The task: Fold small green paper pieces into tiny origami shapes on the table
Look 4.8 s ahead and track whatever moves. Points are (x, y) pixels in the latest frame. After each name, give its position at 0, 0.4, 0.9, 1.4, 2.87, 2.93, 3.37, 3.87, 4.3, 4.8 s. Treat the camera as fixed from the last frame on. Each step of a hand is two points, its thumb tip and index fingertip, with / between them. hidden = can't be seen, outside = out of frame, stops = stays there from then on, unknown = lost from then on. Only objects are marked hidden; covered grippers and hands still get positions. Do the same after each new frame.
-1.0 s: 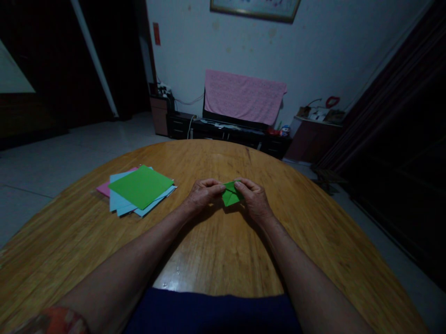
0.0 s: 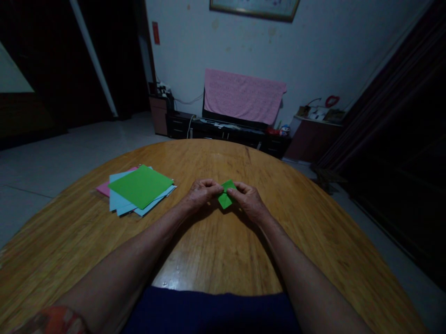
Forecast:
small folded green origami paper: (226, 195) (226, 197) (225, 199) (224, 201) (223, 200) (223, 199) (223, 195) (227, 198) (225, 183) (226, 190)
left hand: (225, 188)/(220, 191) (226, 191)/(221, 196) (226, 192)/(219, 197) (224, 196)/(216, 200) (221, 194)/(214, 198) (221, 193)/(214, 197) (222, 190)/(215, 194) (223, 196)/(220, 195) (223, 191)/(223, 190) (217, 193)/(219, 193)
right hand: (228, 188)/(226, 186) (227, 190)/(224, 189) (225, 193)/(225, 191) (226, 197)/(226, 194) (231, 196)/(231, 190) (231, 195)/(231, 190) (230, 191)/(230, 187) (231, 189)/(231, 179) (226, 189)/(228, 180) (233, 193)/(227, 191)

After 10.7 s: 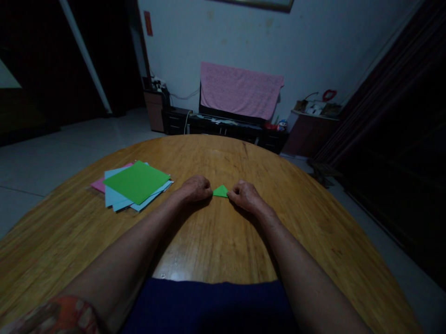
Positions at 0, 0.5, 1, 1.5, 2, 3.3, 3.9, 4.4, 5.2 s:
left hand: (210, 192)/(208, 196) (210, 192)/(212, 191) (213, 193)/(221, 190) (212, 192)/(220, 190) (217, 194)/(223, 194) (218, 193)/(223, 193) (218, 192)/(219, 184) (219, 191)/(220, 187) (221, 188)/(222, 181)
right hand: (231, 193)/(234, 199) (230, 193)/(235, 201) (229, 192)/(234, 199) (229, 193)/(228, 195) (232, 194)/(229, 195) (227, 194)/(232, 198) (227, 194)/(230, 195) (226, 194)/(228, 195) (225, 189)/(222, 188)

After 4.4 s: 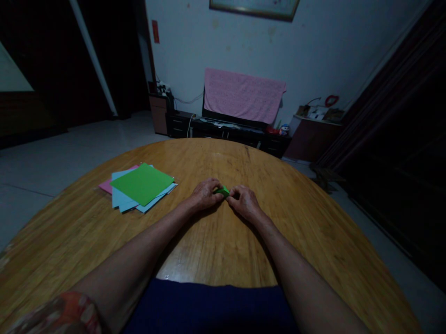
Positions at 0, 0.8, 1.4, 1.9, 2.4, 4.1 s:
right hand: (229, 197)/(231, 198) (227, 193)/(224, 192) (228, 192)/(227, 192) (226, 190)/(222, 189) (229, 189)/(226, 189) (227, 190)/(228, 192)

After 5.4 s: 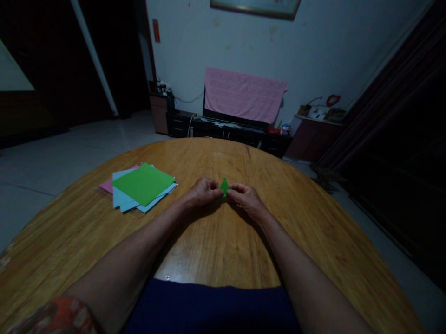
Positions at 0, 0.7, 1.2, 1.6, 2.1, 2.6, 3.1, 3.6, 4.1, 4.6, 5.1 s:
small folded green origami paper: (224, 187) (226, 193) (228, 190) stops

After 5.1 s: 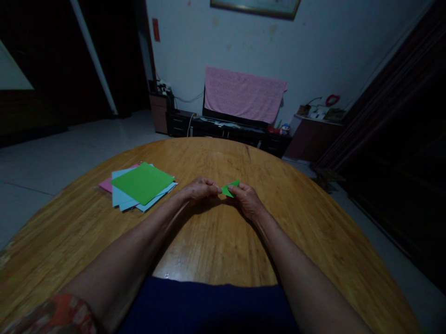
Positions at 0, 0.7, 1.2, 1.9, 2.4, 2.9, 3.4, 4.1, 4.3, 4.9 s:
small folded green origami paper: (229, 189) (223, 190) (224, 190) (225, 187) (228, 189) (227, 191) (220, 195) (222, 188) stops
left hand: (222, 191)/(216, 195) (224, 187)/(222, 193) (228, 192)/(227, 185) (226, 191)/(228, 185) (222, 196)/(232, 187) (223, 195)/(230, 188) (214, 193)/(220, 193) (214, 187)/(221, 187) (216, 188)/(222, 188) (220, 189)/(226, 183)
right hand: (228, 187)/(229, 189) (224, 191)/(224, 187) (225, 183)/(228, 184) (225, 187)/(227, 183) (226, 192)/(225, 180) (227, 194)/(220, 183) (222, 197)/(221, 189) (224, 190)/(226, 182) (225, 185)/(229, 180) (225, 187)/(230, 179)

